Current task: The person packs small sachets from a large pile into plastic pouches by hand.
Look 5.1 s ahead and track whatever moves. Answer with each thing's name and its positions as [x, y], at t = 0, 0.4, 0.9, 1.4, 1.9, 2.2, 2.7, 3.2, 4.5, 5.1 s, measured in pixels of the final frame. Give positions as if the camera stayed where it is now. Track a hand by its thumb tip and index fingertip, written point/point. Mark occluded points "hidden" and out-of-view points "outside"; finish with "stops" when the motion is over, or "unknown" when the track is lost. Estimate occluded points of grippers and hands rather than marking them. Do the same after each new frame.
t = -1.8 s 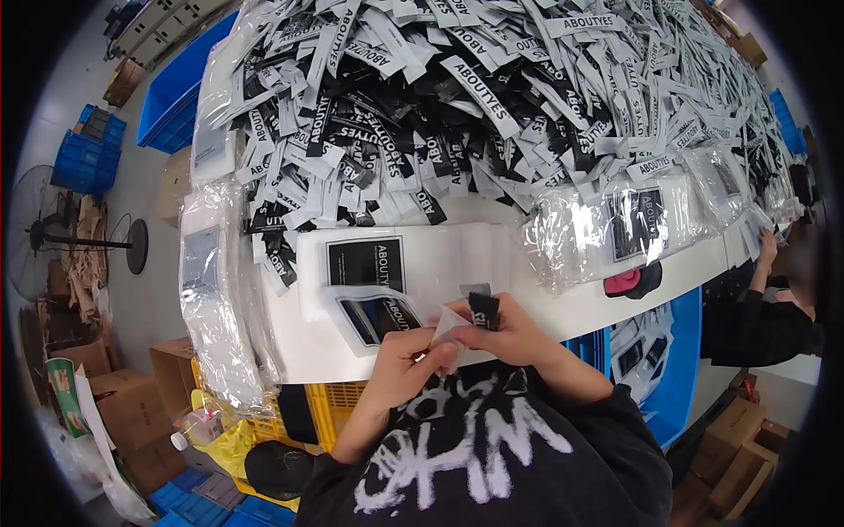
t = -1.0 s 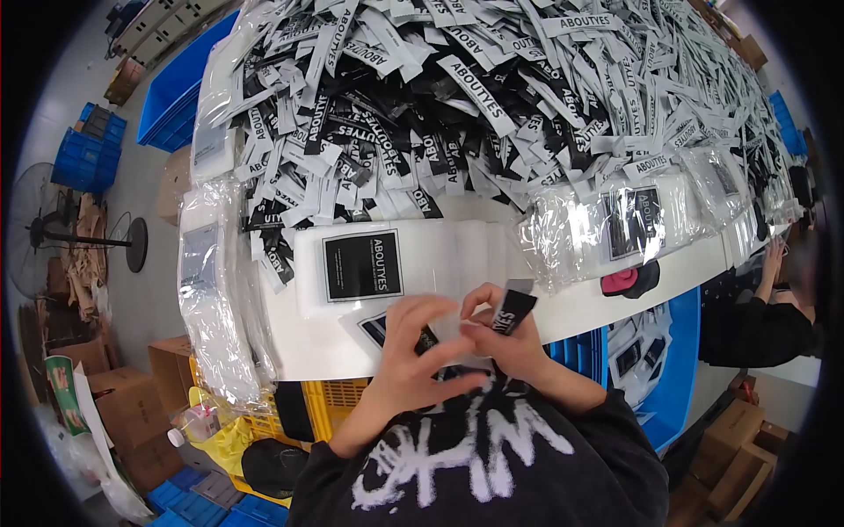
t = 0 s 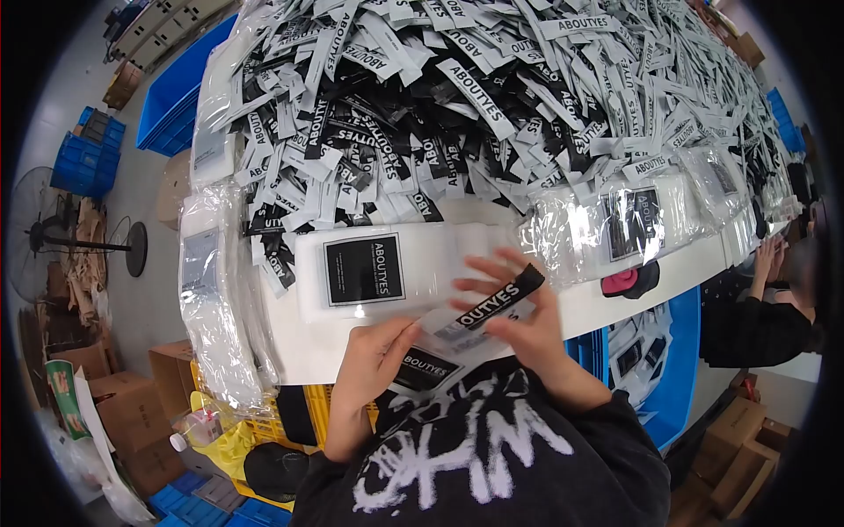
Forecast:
clear pouch with black label: [438, 353] [447, 366] [469, 349] hidden hidden hidden hidden hidden hidden hidden
pair of black and white sachets: [485, 314] [452, 362] hidden hidden hidden hidden hidden hidden hidden hidden
clear pouch with black label: [382, 267] [382, 267] [382, 267] [382, 267] [382, 267] [418, 266] [409, 294] [400, 298] [444, 355] [460, 359]
pair of black and white sachets: hidden hidden hidden hidden hidden [529, 135] [524, 315] [451, 338] [511, 308] hidden
left hand: [416, 328]/[420, 316] [433, 343]/[437, 333] [463, 345]/[456, 336] [439, 312]/[431, 279] [425, 300]/[419, 275] [395, 290]/[392, 275] [449, 347]/[450, 318] [432, 327]/[431, 317] [443, 332]/[422, 284] [446, 358]/[445, 344]
right hand: [489, 310]/[485, 268] [479, 351]/[475, 348] [475, 351]/[465, 337] [630, 216]/[634, 194] [502, 149]/[506, 141] [506, 125]/[523, 125] [487, 311]/[493, 318] [455, 342]/[437, 298] [488, 311]/[486, 271] [463, 344]/[461, 341]

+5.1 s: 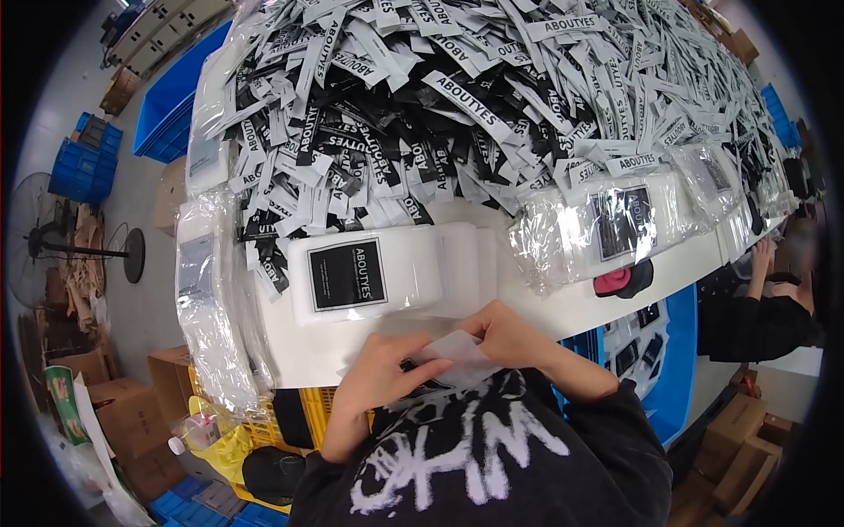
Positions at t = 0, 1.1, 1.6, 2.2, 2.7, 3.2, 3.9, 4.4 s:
clear pouch with black label: [369, 273] [369, 273] [411, 266] [386, 277] [369, 314] [338, 327] [389, 444] [383, 445]
pair of black and white sachets: hidden [442, 93] [492, 190] [523, 326] [452, 338] [441, 331] [459, 304] [420, 345]
left hand: [436, 360]/[435, 346] [428, 303]/[410, 270] [395, 294]/[390, 276] [416, 326]/[421, 304] [400, 332]/[409, 317] [391, 329]/[366, 303] [461, 352]/[411, 299] [396, 340]/[397, 331]
right hand: [453, 346]/[452, 343] [463, 104]/[458, 93] [449, 159]/[443, 146] [489, 316]/[489, 326] [436, 355]/[420, 320] [439, 328]/[424, 296] [447, 307]/[428, 306] [453, 332]/[447, 321]

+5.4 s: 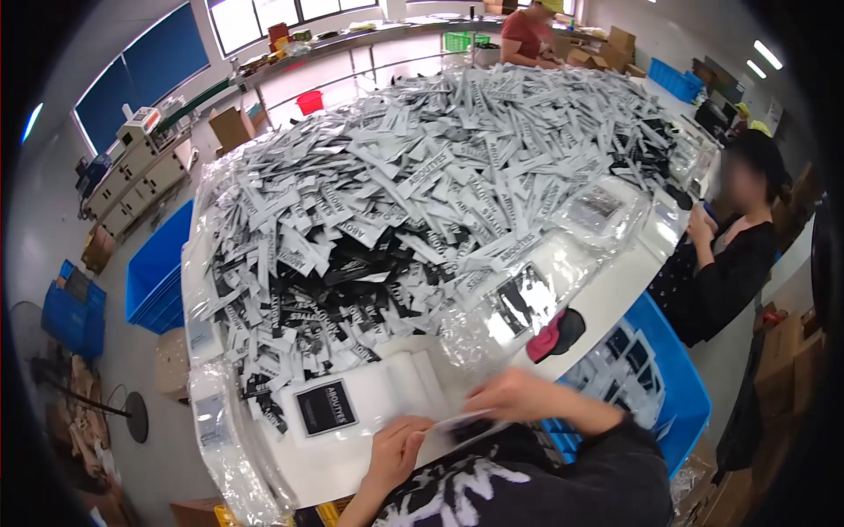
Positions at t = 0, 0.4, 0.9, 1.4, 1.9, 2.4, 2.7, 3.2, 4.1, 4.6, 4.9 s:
clear pouch with black label: [343, 401] [343, 401] [343, 401] [343, 401] [321, 408] [362, 419] [364, 430] [340, 438] [385, 435] [363, 444] [361, 448]
pair of black and white sachets: hidden hidden [346, 261] [433, 345] [475, 403] [416, 437] [426, 446] [384, 457] [445, 383] [407, 427] [413, 418]
left hand: [428, 432]/[429, 427] [400, 425]/[381, 400] [390, 421]/[374, 403] [391, 425]/[373, 404] [322, 436]/[333, 430] [408, 448]/[393, 428] [403, 439]/[397, 428] [385, 445]/[377, 429] [416, 448]/[373, 414] [412, 448]/[359, 407] [418, 452]/[376, 414]
right hand: [477, 417]/[471, 412] [400, 320]/[395, 310] [363, 281]/[353, 273] [417, 365]/[415, 345] [447, 399]/[446, 400] [417, 444]/[405, 433] [424, 452]/[410, 444] [401, 446]/[371, 420] [417, 399]/[408, 376] [396, 439]/[404, 434] [408, 434]/[402, 429]

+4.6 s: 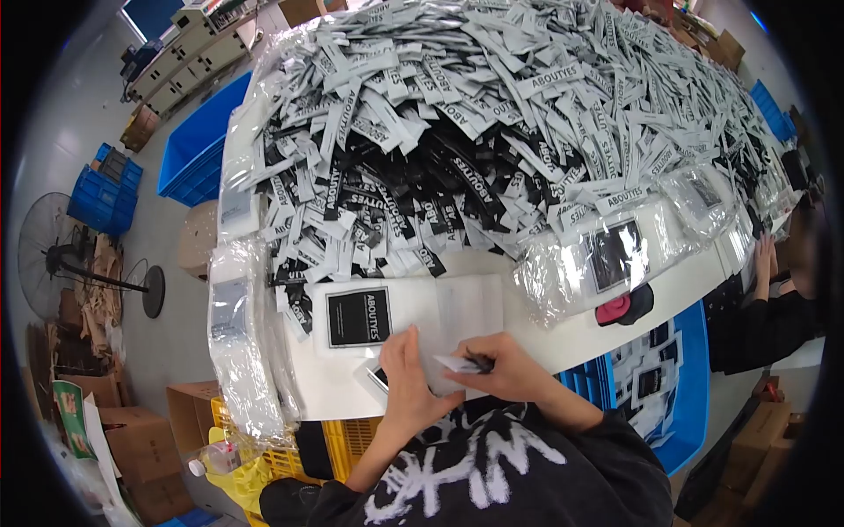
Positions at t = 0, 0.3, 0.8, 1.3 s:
pair of black and white sachets: [467, 364] [473, 353] [505, 337] [463, 354]
left hand: [457, 386]/[417, 328] [463, 392]/[433, 340] [463, 394]/[452, 359] [462, 384]/[426, 356]
right hand: [451, 376]/[460, 371] [462, 372]/[455, 362] [471, 349]/[465, 328] [441, 362]/[428, 351]

